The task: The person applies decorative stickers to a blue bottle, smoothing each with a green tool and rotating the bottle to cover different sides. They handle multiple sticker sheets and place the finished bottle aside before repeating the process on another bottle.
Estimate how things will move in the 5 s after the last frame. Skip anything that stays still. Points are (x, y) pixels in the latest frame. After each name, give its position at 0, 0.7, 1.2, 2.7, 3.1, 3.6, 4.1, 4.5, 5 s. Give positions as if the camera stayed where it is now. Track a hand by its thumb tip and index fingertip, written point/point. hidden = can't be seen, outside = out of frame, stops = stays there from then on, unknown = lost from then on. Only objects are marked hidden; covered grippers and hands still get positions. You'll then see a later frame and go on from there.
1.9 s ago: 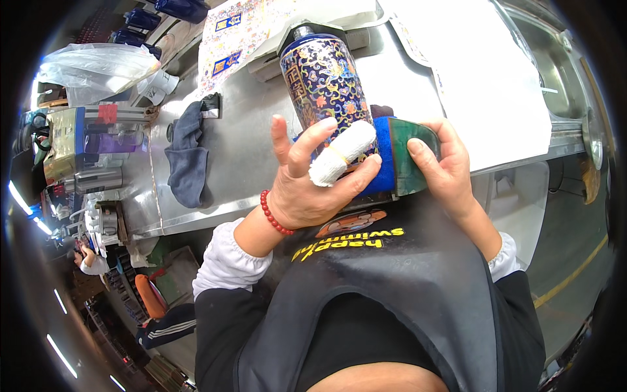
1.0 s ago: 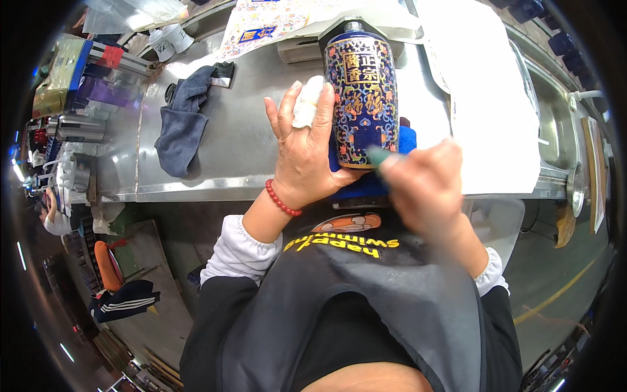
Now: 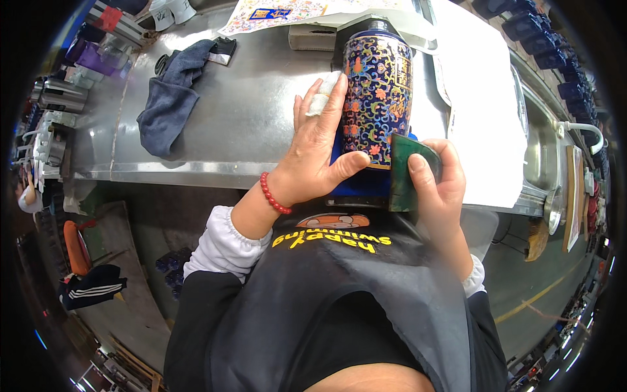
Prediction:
green scraper card: (409, 171) (410, 168) (425, 156) (425, 173) (421, 175) (415, 172) (425, 170) (431, 143) hidden
left hand: (374, 176)/(342, 74) (364, 174)/(335, 84) (362, 169)/(337, 88) (377, 163)/(338, 84) (365, 160)/(334, 87) (362, 161)/(332, 91) (377, 164)/(336, 91) (380, 178)/(329, 92) (405, 192)/(368, 81)
right hand: (412, 157)/(415, 151) (408, 152)/(413, 143) (423, 156)/(418, 123) (409, 185)/(393, 164) (406, 187)/(387, 171) (400, 185)/(379, 167) (409, 171)/(423, 151) (427, 150)/(432, 124) (414, 140)/(400, 100)

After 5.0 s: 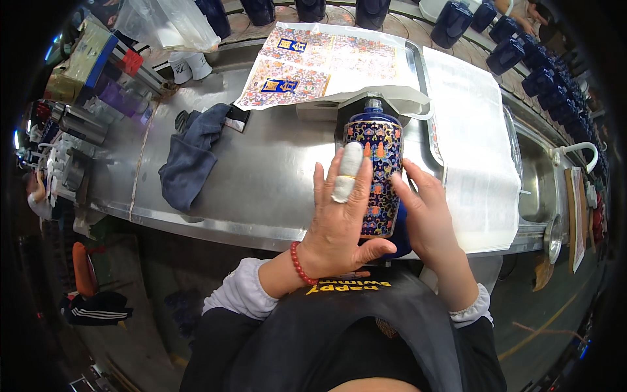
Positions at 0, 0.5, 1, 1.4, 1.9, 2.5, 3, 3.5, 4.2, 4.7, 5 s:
left hand: (395, 255)/(363, 161) (399, 237)/(356, 143) (398, 225)/(356, 134) (400, 213)/(360, 124) (396, 207)/(362, 122) unknown
right hand: (407, 205)/(393, 174) (403, 189)/(382, 158) (411, 175)/(390, 138) (411, 165)/(391, 124) (408, 163)/(387, 125) (400, 166)/(383, 129) (408, 168)/(385, 127) (408, 172)/(386, 132) (416, 170)/(392, 130) (412, 170)/(390, 131) (408, 169)/(387, 130)

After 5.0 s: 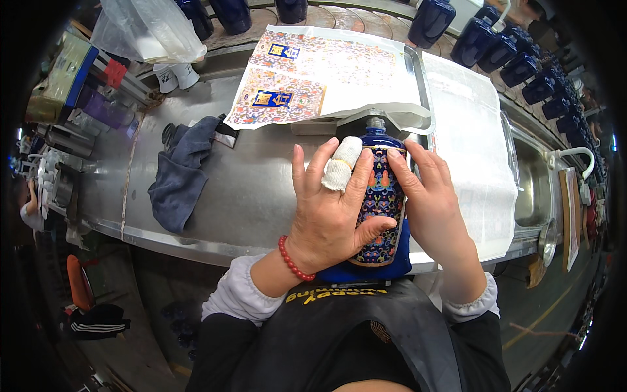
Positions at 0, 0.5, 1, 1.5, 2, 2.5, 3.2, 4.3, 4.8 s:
left hand: (396, 227)/(365, 154) (398, 225)/(366, 153) (397, 215)/(379, 145) (391, 215)/(368, 142) (392, 222)/(364, 143) (396, 224)/(370, 147) (390, 220)/(371, 152) stops
right hand: (410, 190)/(390, 153) (407, 188)/(389, 151) (409, 188)/(389, 150) (427, 169)/(415, 128) (410, 144)/(403, 133) (414, 146)/(405, 133) (417, 146)/(407, 134) (413, 179)/(389, 144) (418, 172)/(394, 144)

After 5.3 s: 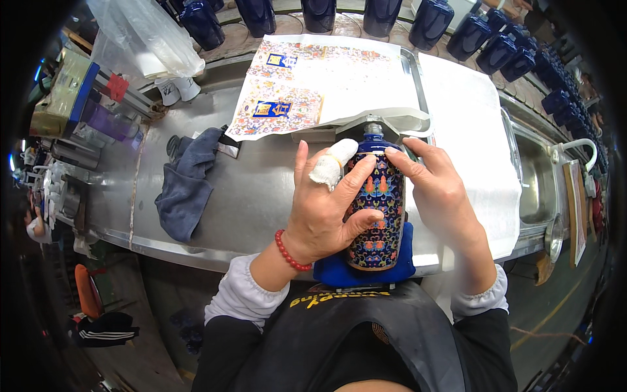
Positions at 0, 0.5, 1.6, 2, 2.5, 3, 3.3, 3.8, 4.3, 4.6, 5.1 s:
green scraper card: (411, 157) (424, 167) hidden hidden hidden (421, 195) (403, 220) (413, 218) stops
left hand: (384, 222)/(368, 159) (395, 252)/(385, 179) (389, 263)/(368, 188) (385, 264)/(365, 196) (385, 264)/(367, 195) (394, 274)/(381, 205) (382, 266)/(370, 196) (384, 292)/(373, 217) (387, 269)/(363, 199) (392, 281)/(366, 196) (391, 290)/(365, 205)
right hand: (416, 178)/(391, 151) (422, 178)/(423, 156) (402, 223)/(389, 197) (399, 225)/(383, 200) (401, 221)/(385, 194) (417, 206)/(422, 187) (406, 222)/(401, 207) (415, 212)/(413, 204) stops

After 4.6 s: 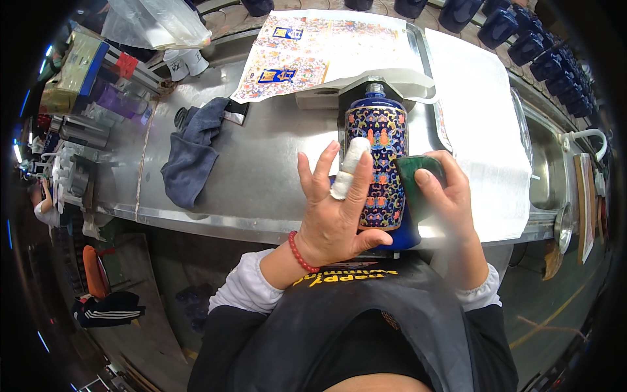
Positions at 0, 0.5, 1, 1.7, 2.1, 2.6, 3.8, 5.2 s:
green scraper card: (418, 181) (419, 180) (423, 171) (415, 152) (426, 175) (395, 223) (407, 227) (431, 219)
left hand: (394, 243)/(368, 152) (393, 254)/(366, 160) (381, 248)/(362, 188) (379, 227)/(346, 159) (379, 243)/(354, 180) (368, 231)/(356, 177) (368, 216)/(348, 159) (386, 225)/(346, 155)
right hand: (419, 171)/(417, 168) (419, 170)/(417, 165) (419, 163)/(421, 151) (397, 189)/(390, 174) (419, 181)/(420, 168) (411, 232)/(401, 222) (412, 234)/(409, 224) (422, 224)/(431, 203)

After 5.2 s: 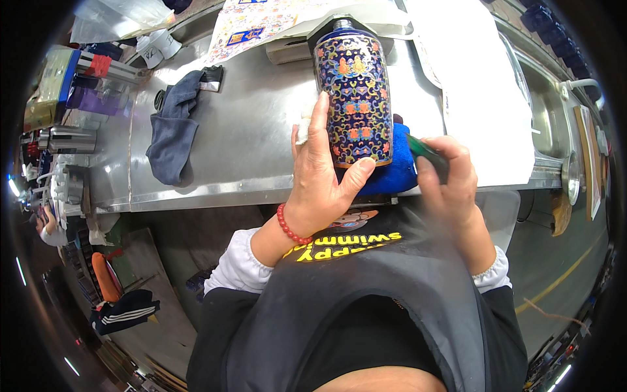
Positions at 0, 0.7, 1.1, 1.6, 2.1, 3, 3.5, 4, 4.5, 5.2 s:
green scraper card: (426, 155) (404, 146) (403, 147) (402, 148) (400, 141) (400, 154) (399, 152) (398, 151) (397, 144) (399, 153)
left hand: (375, 164)/(319, 94) (385, 206)/(336, 107) (390, 180)/(343, 80) (398, 171)/(343, 73) (419, 165)/(358, 57) (403, 145)/(329, 46) (392, 127)/(319, 47) (392, 119)/(315, 41) (418, 149)/(368, 50) (403, 143)/(335, 49)
right hand: (417, 162)/(422, 135) (401, 126)/(403, 116) (399, 129)/(401, 119) stops

